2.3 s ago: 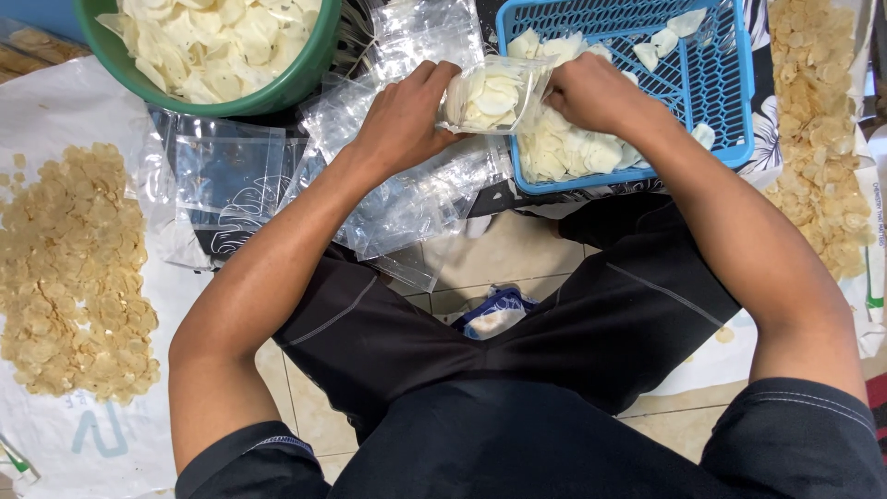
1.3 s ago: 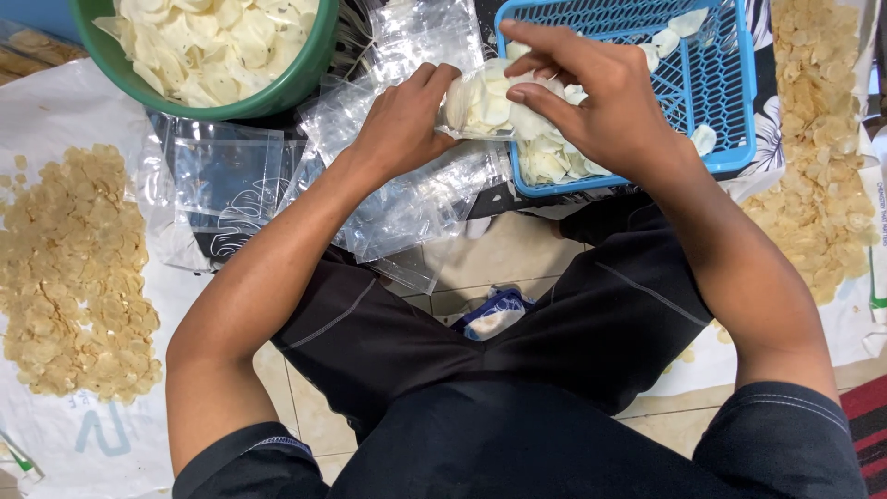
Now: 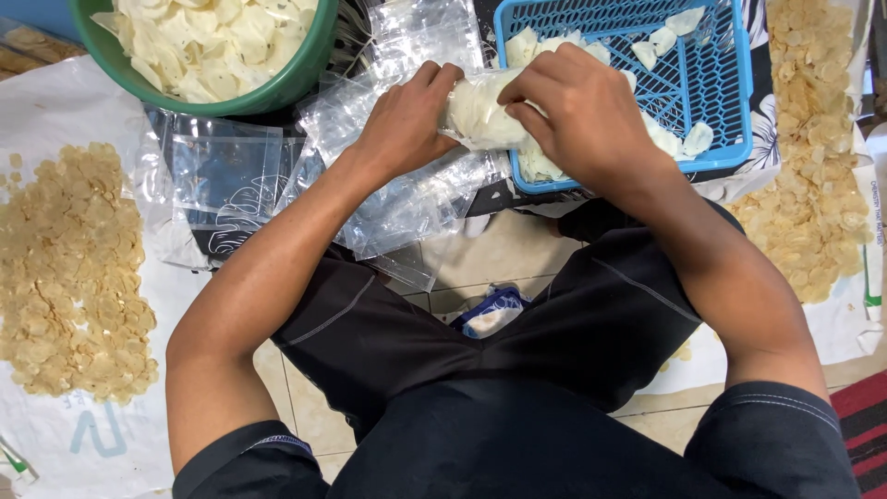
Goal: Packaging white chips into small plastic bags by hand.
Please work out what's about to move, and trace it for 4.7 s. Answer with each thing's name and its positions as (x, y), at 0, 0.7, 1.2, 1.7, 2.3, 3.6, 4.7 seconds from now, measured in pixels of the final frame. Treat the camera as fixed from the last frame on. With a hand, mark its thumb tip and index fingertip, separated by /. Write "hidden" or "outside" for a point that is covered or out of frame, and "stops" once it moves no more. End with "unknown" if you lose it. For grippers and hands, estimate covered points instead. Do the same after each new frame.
clear plastic bag full of white chips: (482, 109) (479, 104) (476, 88) (468, 52) outside hidden outside
clear plastic pouch: hidden hidden hidden hidden (441, 33) (441, 33) outside
left hand: (461, 146)/(455, 80) (456, 139)/(453, 73) (464, 135)/(452, 69) (457, 112)/(444, 61) (482, 71)/outside (400, 29)/outside outside
right hand: (513, 105)/(512, 99) (496, 132)/(493, 125) (494, 126)/(493, 119) (499, 61)/outside outside outside (508, 10)/outside

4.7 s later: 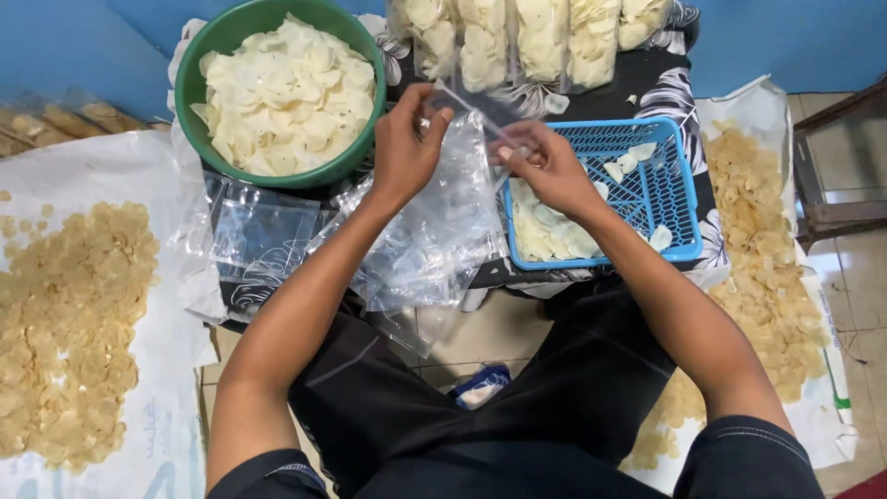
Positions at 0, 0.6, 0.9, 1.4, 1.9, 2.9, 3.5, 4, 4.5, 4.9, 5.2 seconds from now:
clear plastic pouch: (464, 122) (429, 139) (430, 142) (436, 126) (452, 122) (522, 242) (489, 171) (481, 155) (463, 163) (469, 165) (473, 161)
left hand: (444, 117)/(434, 92) (487, 160)/(452, 142) (465, 164)/(461, 158) (466, 145)/(454, 161) (502, 168)/(482, 157) (508, 273)/(529, 186) (492, 200)/(498, 117) (473, 189)/(463, 123) (460, 203)/(437, 139) (463, 204)/(445, 138) (468, 202)/(452, 137)
right hand: (508, 155)/(503, 135) (488, 159)/(489, 155) (490, 150)/(499, 137) (495, 150)/(484, 136) (502, 134)/(476, 124) (486, 193)/(463, 177) (523, 147)/(499, 145) (556, 134)/(528, 129) (531, 230)/(560, 190) (569, 270)/(603, 210) (538, 234)/(546, 180)

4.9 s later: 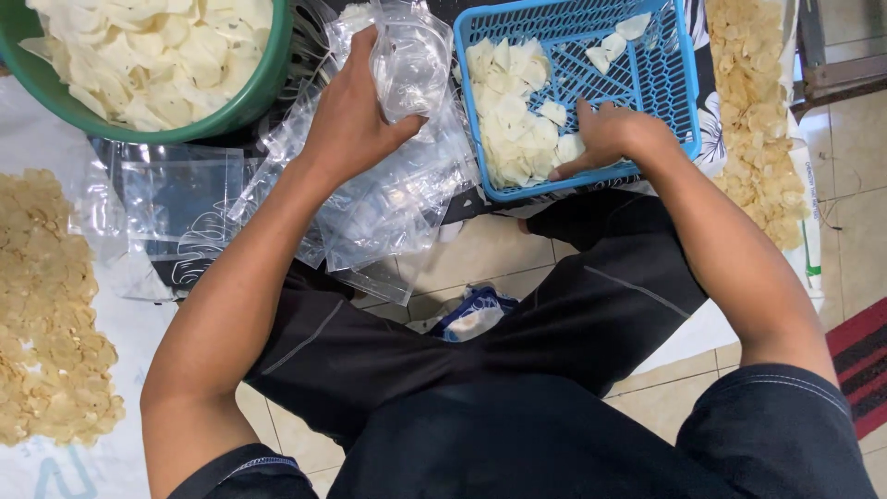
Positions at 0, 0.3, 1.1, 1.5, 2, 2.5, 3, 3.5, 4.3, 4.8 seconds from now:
clear plastic pouch: (412, 67) (416, 60) (424, 81) stops
left hand: (415, 120)/(375, 29) (420, 117)/(383, 27) (415, 132)/(386, 47) (429, 133)/(398, 47) (433, 130)/(406, 45) (426, 130)/(402, 48) stops
right hand: (553, 180)/(591, 99) (515, 143)/(520, 70) (512, 77)/(524, 66) (526, 23)/outside (511, 10)/(509, 6) (495, 80)/(495, 55) (496, 30)/outside (459, 54)/(453, 49) (494, 95)/(497, 69) (500, 19)/(501, 5)

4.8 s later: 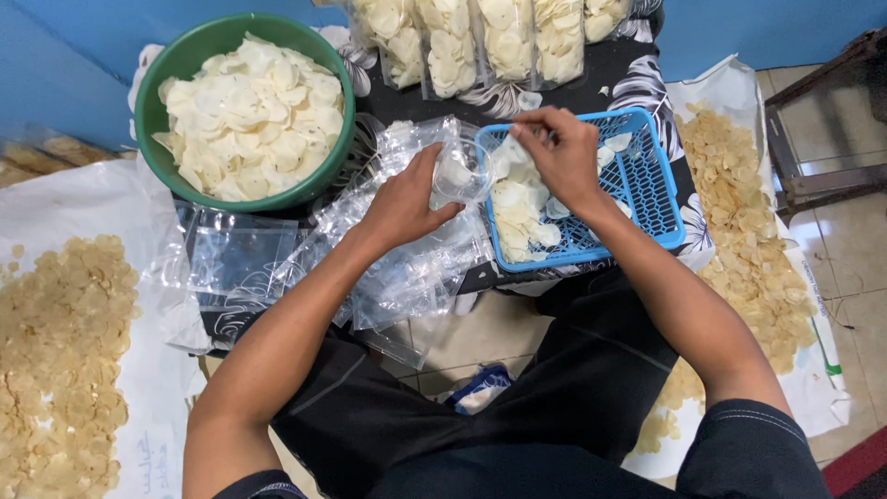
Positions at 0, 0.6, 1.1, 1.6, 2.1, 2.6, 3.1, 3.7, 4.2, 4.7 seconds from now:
right hand: (515, 130)/(516, 121) (518, 140)/(512, 126) (500, 185)/(506, 168) (520, 180)/(517, 171) (509, 134)/(509, 130) (514, 128)/(502, 125) (521, 200)/(512, 176) (522, 167)/(524, 162) (498, 150)/(498, 144) (517, 147)/(511, 134)

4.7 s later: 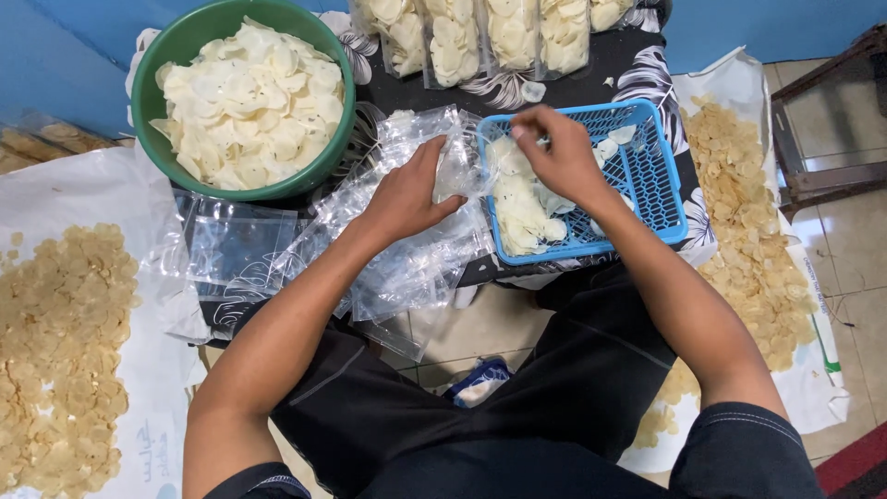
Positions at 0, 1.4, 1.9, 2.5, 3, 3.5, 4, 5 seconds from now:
right hand: (522, 142)/(516, 129) (559, 99)/(560, 103) (507, 136)/(500, 120) (510, 195)/(514, 165) (517, 183)/(529, 184) (534, 154)/(539, 154) (500, 145)/(489, 132) (521, 182)/(522, 180)

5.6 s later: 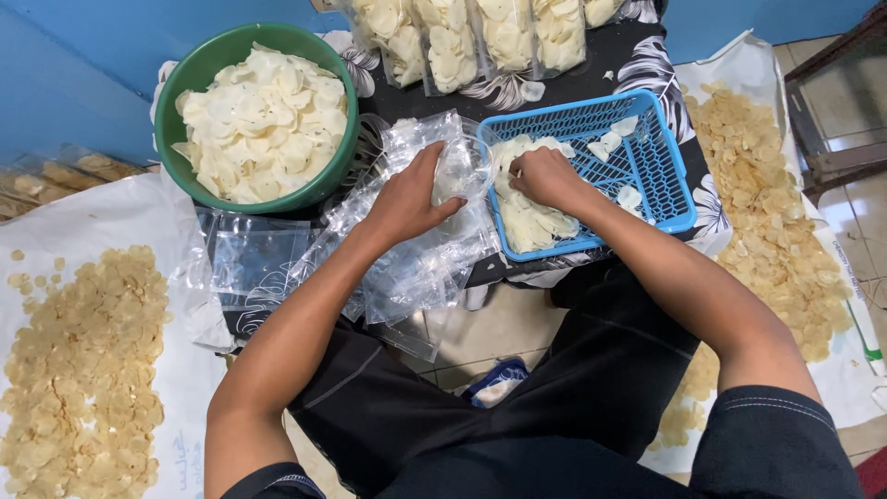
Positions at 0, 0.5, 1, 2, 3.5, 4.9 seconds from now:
clear plastic pouch: (462, 169) (460, 169) (464, 173) (449, 144) (464, 172) (463, 169)
left hand: (455, 202)/(444, 149) (454, 203)/(443, 148) (457, 206)/(449, 151) (450, 176)/(415, 121) (457, 203)/(443, 150) (458, 202)/(444, 150)
right hand: (515, 183)/(517, 179) (531, 111)/(529, 111) (502, 136)/(501, 128) (514, 211)/(511, 175) (495, 148)/(479, 136) (514, 187)/(517, 182)

